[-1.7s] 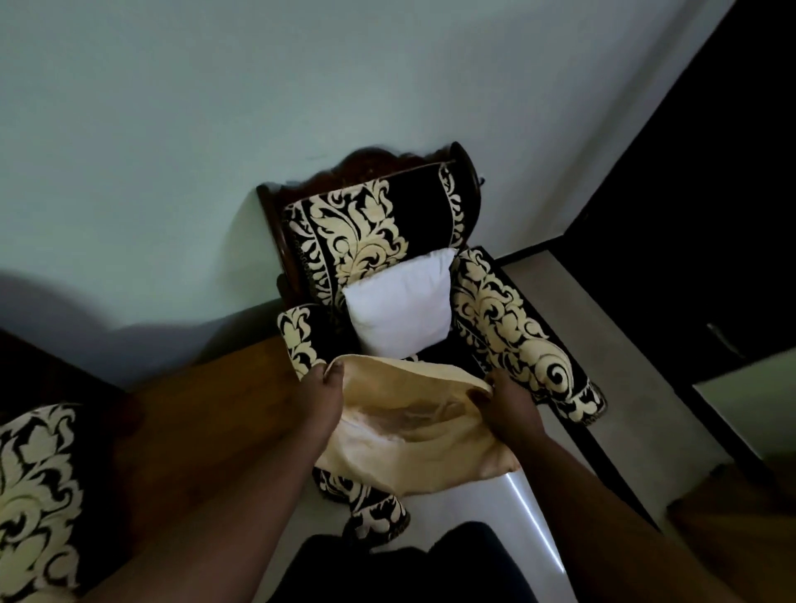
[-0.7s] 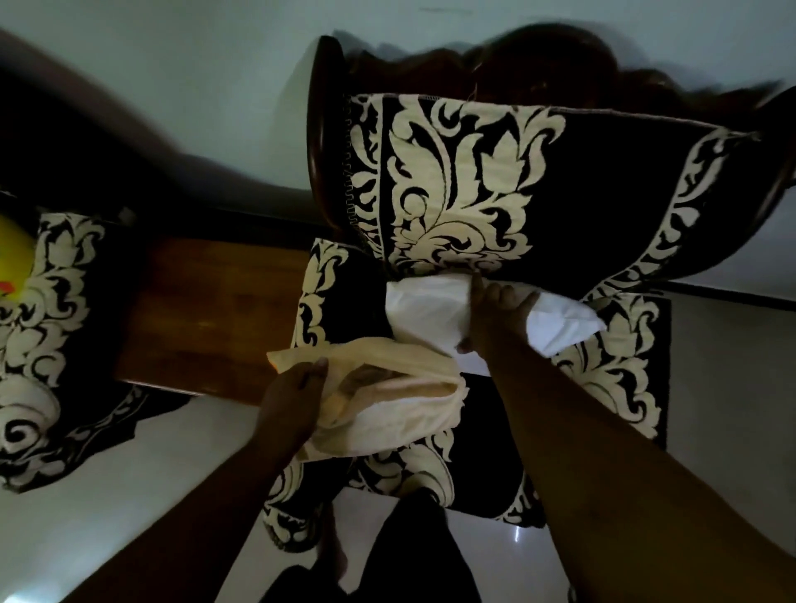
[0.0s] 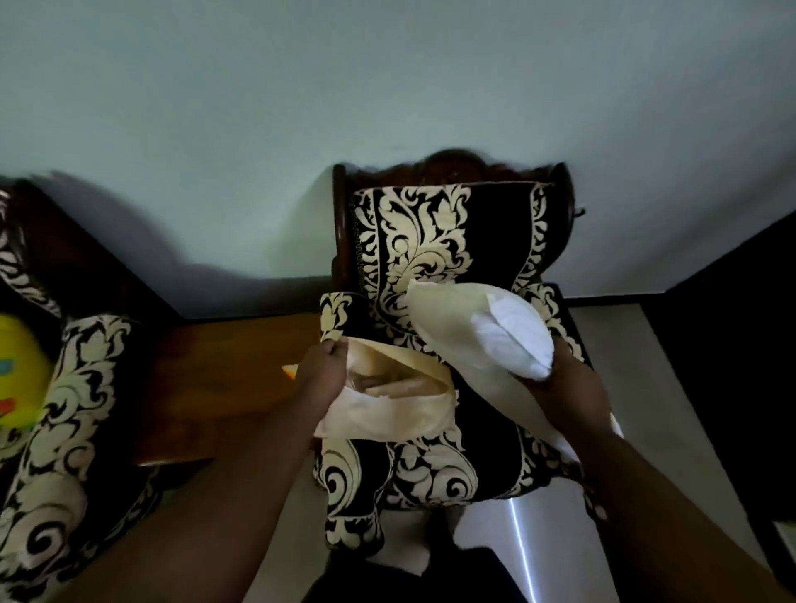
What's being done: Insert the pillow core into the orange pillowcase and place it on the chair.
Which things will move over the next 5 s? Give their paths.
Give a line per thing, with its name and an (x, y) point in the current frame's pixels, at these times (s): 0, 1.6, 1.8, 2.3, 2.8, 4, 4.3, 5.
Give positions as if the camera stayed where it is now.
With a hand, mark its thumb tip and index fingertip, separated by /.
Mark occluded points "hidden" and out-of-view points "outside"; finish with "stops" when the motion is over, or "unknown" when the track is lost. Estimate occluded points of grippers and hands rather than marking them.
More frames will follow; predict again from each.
orange tree-print pillowcase: (388, 392) (353, 417) (364, 416) (354, 409) (437, 309) (376, 304) (459, 313) (362, 398)
white pillow core: (498, 348) (492, 413) (468, 448) (457, 459) (470, 447) (463, 388) (485, 391) (501, 421)
left hand: (343, 338)/(347, 362) (452, 389)/(449, 384) (494, 413)/(498, 404) (488, 382)/(472, 366) (480, 410)/(468, 358) (497, 301)/(468, 294) (497, 370)/(481, 369) (499, 320)/(486, 358)
right hand: (513, 369)/(540, 343) (518, 435)/(506, 399) (491, 450)/(484, 436) (482, 451)/(465, 419) (510, 407)/(508, 374) (529, 442)/(547, 391) (564, 417)/(582, 388) (569, 396)/(577, 331)

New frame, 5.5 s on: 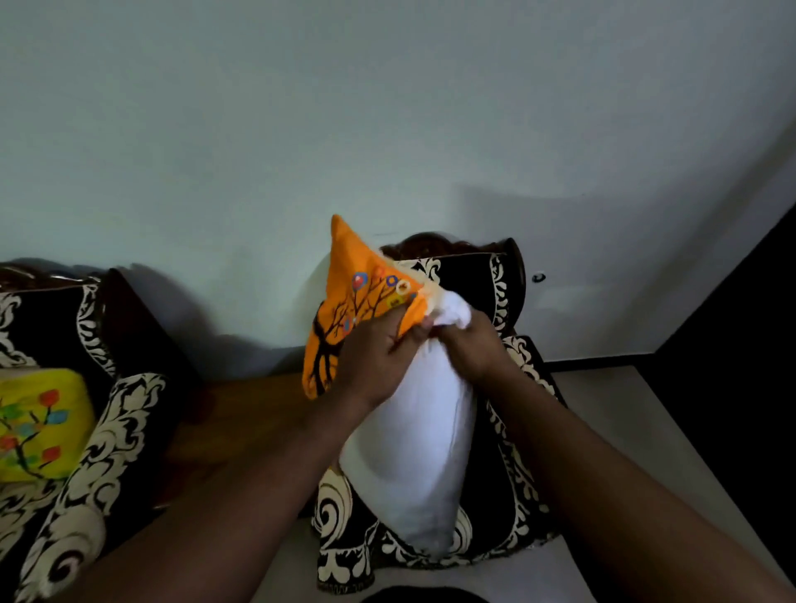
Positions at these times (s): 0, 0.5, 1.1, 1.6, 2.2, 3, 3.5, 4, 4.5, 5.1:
orange tree-print pillowcase: (351, 305) (311, 376) (411, 348) (410, 381) (390, 319) (337, 327) (350, 358) (383, 322) (353, 452) (269, 387)
white pillow core: (413, 416) (432, 396) (480, 372) (490, 358) (457, 359) (450, 388) (444, 460) (463, 383) (458, 424) (360, 427)
left hand: (429, 321)/(424, 314) (367, 324)/(372, 321) (379, 431)/(372, 434) (485, 467)/(441, 469) (411, 337)/(405, 331) (388, 320)/(392, 311) (432, 353)/(429, 368) (378, 340)/(377, 340) (370, 395)/(354, 393) (346, 400)/(330, 414)
right hand: (430, 320)/(424, 316) (442, 371)/(480, 358) (487, 378)/(532, 369) (501, 354)/(539, 345) (456, 381)/(483, 354) (451, 411)/(510, 333) (421, 405)/(432, 395) (421, 425)/(403, 390) (389, 454)/(376, 432) (349, 476)/(339, 425)

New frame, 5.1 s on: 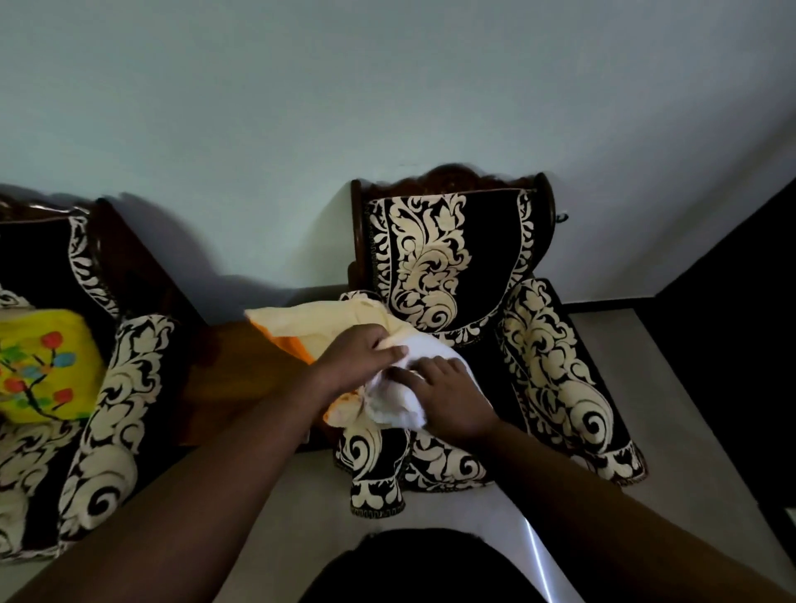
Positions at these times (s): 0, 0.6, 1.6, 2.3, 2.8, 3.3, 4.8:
orange tree-print pillowcase: (321, 333) (376, 295) (311, 245) (335, 302) (330, 281) (353, 183) (381, 316)
white pillow core: (417, 373) (439, 315) (411, 268) (399, 295) (394, 303) (401, 253) (416, 268)
left hand: (405, 346)/(387, 360) (392, 307)/(371, 324) (380, 243)/(382, 245) (349, 221)/(353, 234) (352, 191)/(354, 198) (381, 200)/(360, 209) (378, 281)/(371, 278)
right hand: (410, 421)/(394, 371) (427, 341)/(413, 318) (413, 224)/(427, 226) (392, 255)/(394, 253) (371, 265)/(377, 259) (392, 201)/(399, 188) (391, 299)/(394, 273)

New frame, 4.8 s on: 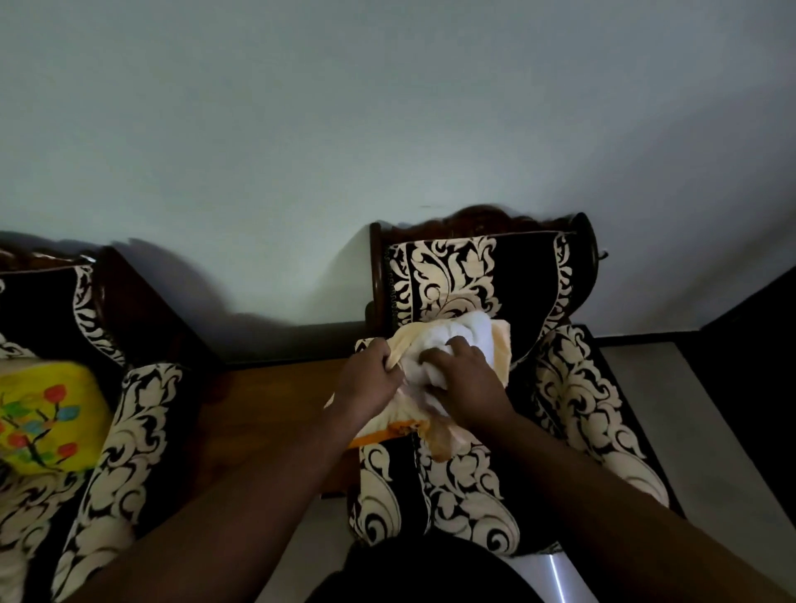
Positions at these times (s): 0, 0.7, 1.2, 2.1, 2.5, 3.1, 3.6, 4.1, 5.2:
orange tree-print pillowcase: (404, 410) (363, 465) (441, 471) (424, 495) (421, 502) (404, 494) (399, 452) (426, 491) (454, 498)
white pillow core: (445, 354) (419, 410) (465, 442) (467, 488) (465, 496) (373, 421) (395, 404) hidden hidden
left hand: (401, 367)/(392, 362) (390, 381)/(389, 395) (412, 472)/(425, 433) (396, 448)/(392, 439) (377, 439)/(383, 433) (358, 427)/(346, 440) (359, 400)/(357, 392) (431, 469)/(428, 466) (511, 487)/(511, 489)
right hand: (415, 392)/(419, 358) (403, 432)/(395, 390) (416, 392)/(427, 387) (410, 464)/(407, 470) (388, 468)/(381, 460) (382, 452)/(366, 451) (411, 449)/(429, 438) (465, 481)/(484, 489) (474, 444)/(499, 454)

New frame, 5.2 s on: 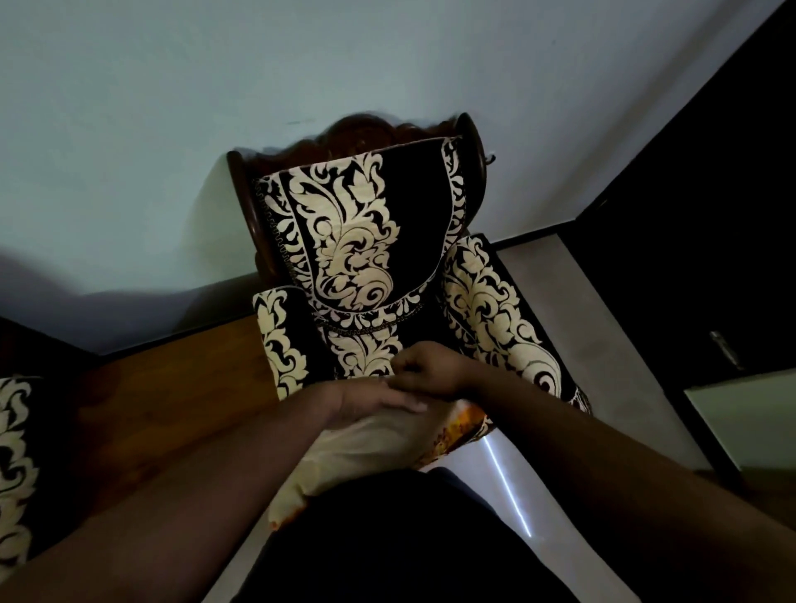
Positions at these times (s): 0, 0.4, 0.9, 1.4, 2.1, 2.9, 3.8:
orange tree-print pillowcase: (373, 441) (396, 445) (409, 425) (352, 443) (319, 444) (305, 398) (312, 384)
left hand: (425, 416)/(427, 415) (451, 421)/(453, 425) (364, 419)/(350, 420) (357, 426)/(347, 436) (262, 398)/(243, 420) (219, 375)/(210, 377) (317, 387)/(306, 354)
right hand: (384, 384)/(411, 387) (384, 388)/(410, 393) (413, 394)/(442, 397) (351, 412)/(341, 389) (301, 408)/(312, 409) (367, 343)/(385, 359) (326, 371)/(340, 339)

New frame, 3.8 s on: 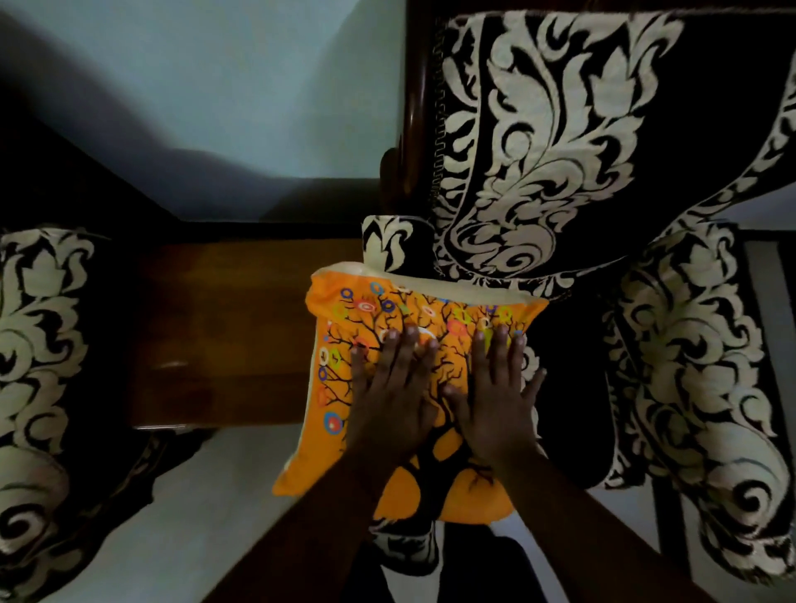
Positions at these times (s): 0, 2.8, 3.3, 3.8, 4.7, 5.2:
orange tree-print pillowcase: (423, 392) hidden hidden (400, 388) (404, 415) (412, 381)

